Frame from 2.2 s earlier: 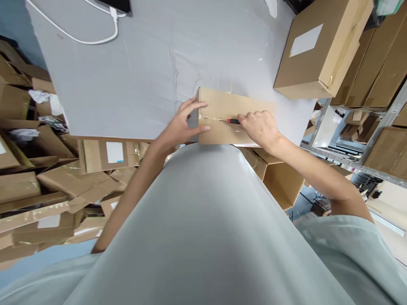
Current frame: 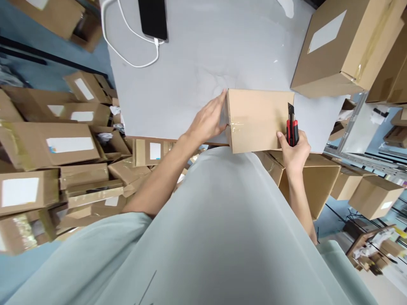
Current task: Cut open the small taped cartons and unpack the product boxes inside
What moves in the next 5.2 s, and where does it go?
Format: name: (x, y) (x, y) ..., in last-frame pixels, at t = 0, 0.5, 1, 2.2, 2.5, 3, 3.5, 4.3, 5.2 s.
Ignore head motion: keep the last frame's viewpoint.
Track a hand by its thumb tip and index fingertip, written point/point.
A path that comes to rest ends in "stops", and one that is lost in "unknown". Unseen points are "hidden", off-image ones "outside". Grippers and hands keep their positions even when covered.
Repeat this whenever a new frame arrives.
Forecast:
small taped cardboard carton: (259, 120) (257, 122) (259, 121) (258, 126) (256, 122) (261, 123) (241, 121) (254, 122) (263, 128)
red and black utility knife: (292, 127) (294, 130) (241, 143) (239, 159) (285, 159) (296, 137) (287, 134) (290, 132) (303, 140)
left hand: (234, 125)/(230, 94) (234, 125)/(230, 93) (239, 130)/(237, 89) (229, 132)/(240, 107) (220, 127)/(229, 96) (232, 135)/(219, 111) (226, 126)/(210, 112) (245, 122)/(217, 91) (294, 108)/(301, 100)
right hand: (280, 132)/(285, 131) (281, 133)/(287, 130) (240, 153)/(245, 134) (239, 175)/(245, 158) (280, 166)/(284, 157) (294, 136)/(291, 141) (285, 137)/(286, 135) (285, 134)/(291, 130) (299, 149)/(304, 140)

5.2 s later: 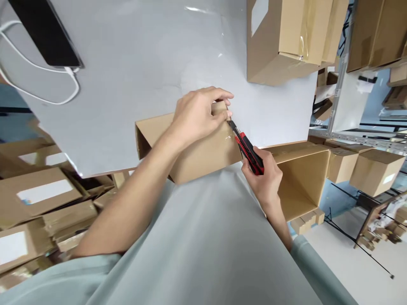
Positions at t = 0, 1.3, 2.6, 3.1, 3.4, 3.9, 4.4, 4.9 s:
small taped cardboard carton: (194, 148) (194, 150) (194, 140) (160, 128) (193, 128) (199, 130) (197, 138) (197, 133)
red and black utility knife: (248, 150) (242, 154) (257, 138) stops
left hand: (230, 113)/(235, 102) (232, 116)/(239, 105) (139, 152)/(148, 130) (125, 147)/(112, 119) (158, 147)/(124, 128) (154, 142)/(140, 131) (144, 167)/(142, 152) (189, 157)/(188, 150)
right hand: (248, 160)/(251, 149) (250, 178)/(243, 164) (224, 130)/(216, 125) (212, 114)/(200, 119) (234, 121)/(231, 125) (248, 129)/(244, 129) (249, 151)/(249, 152) (214, 126)/(207, 119)

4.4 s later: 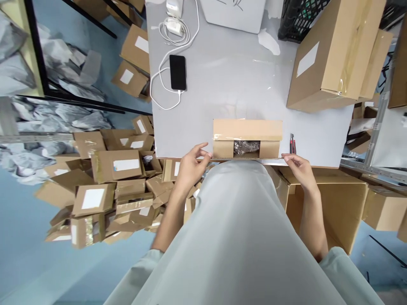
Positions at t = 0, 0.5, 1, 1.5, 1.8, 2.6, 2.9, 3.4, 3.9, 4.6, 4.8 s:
small taped cardboard carton: (247, 141) (246, 138) (246, 136) (245, 137) (245, 138) (244, 123) (247, 120) (246, 122) (248, 119) (243, 124) (243, 124)
green and pink product box: hidden hidden (249, 119) (249, 119) (249, 119) (249, 119) (249, 119) (249, 119) (249, 119) (259, 118) (247, 118)
clear bubble wrap: (245, 147) (245, 147) (245, 147) (245, 147) (245, 147) (245, 147) (245, 147) (245, 147) (245, 147) (238, 117) (236, 123)
left hand: (211, 153)/(209, 144) (238, 153)/(238, 148) (239, 164)/(240, 168) (238, 164)/(241, 170) (242, 157)/(248, 157) (243, 162)/(245, 148) (239, 138)/(239, 137) (206, 119)/(208, 122) (201, 109)/(203, 110) (249, 132)/(253, 123) (239, 131)/(245, 123)
right hand: (284, 158)/(282, 160) (258, 135)/(253, 130) (255, 108)/(254, 105) (251, 115)/(259, 113) (235, 116)/(245, 119) (240, 83)/(249, 70) (252, 128)/(251, 129) (288, 139)/(282, 139) (287, 139)/(281, 138) (268, 125)/(263, 126) (254, 123)/(257, 117)

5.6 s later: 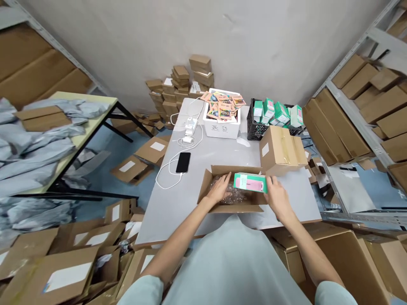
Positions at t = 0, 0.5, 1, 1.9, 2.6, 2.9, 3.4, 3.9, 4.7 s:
green and pink product box: (250, 183) (247, 196) (224, 185) (228, 205) (255, 191) (259, 197) (270, 189) (261, 178) (267, 178)
clear bubble wrap: (230, 194) hidden hidden (219, 189) stops
left hand: (230, 194)/(233, 173) (226, 179)/(238, 186) (216, 202)/(214, 186) (207, 228)/(218, 208) (254, 222)/(243, 202) (257, 220)/(251, 203) (267, 218)/(258, 199) (263, 206)/(246, 187) (263, 210)/(251, 205)
right hand: (269, 192)/(264, 179) (266, 200)/(264, 183) (233, 205)/(236, 189) (223, 220)/(239, 193) (257, 211)/(262, 188) (265, 216)/(264, 192) (273, 208)/(274, 184) (265, 207)/(275, 181) (264, 203)/(274, 179)

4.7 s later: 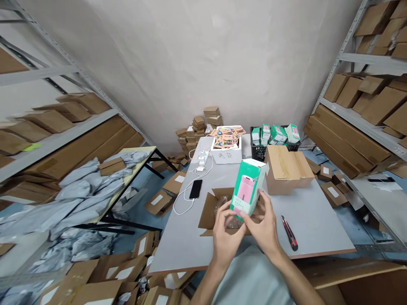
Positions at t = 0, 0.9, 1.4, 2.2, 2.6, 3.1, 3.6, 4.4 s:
green and pink product box: (249, 188) (235, 190) (209, 181) (206, 177) (201, 177) (203, 186) (201, 193) (250, 202)
left hand: (244, 218)/(235, 215) (234, 223)/(224, 216) (212, 208)/(207, 199) (205, 204)/(204, 192) (201, 203)/(202, 194) (198, 212)/(206, 195) (204, 208)/(203, 193) (241, 231)/(247, 215)
right hand: (243, 211)/(258, 189) (235, 213)/(247, 195) (215, 205)/(231, 189) (210, 196)/(228, 182) (210, 195)/(224, 182) (211, 206)/(227, 185) (212, 213)/(211, 205) (258, 222)/(275, 207)

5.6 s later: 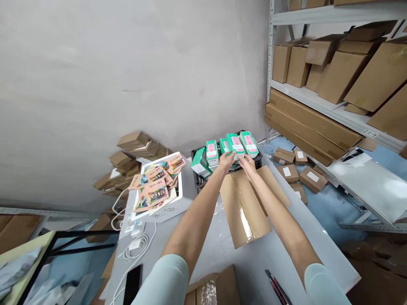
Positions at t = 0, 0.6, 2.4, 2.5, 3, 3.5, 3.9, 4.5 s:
small taped cardboard carton: (213, 290) outside hidden hidden hidden hidden hidden hidden
clear bubble wrap: (209, 294) outside hidden hidden hidden hidden hidden hidden
left hand: (238, 149)/(234, 150) (140, 301)/(145, 290) unknown
right hand: (238, 153)/(241, 151) (264, 263)/(261, 255) unknown

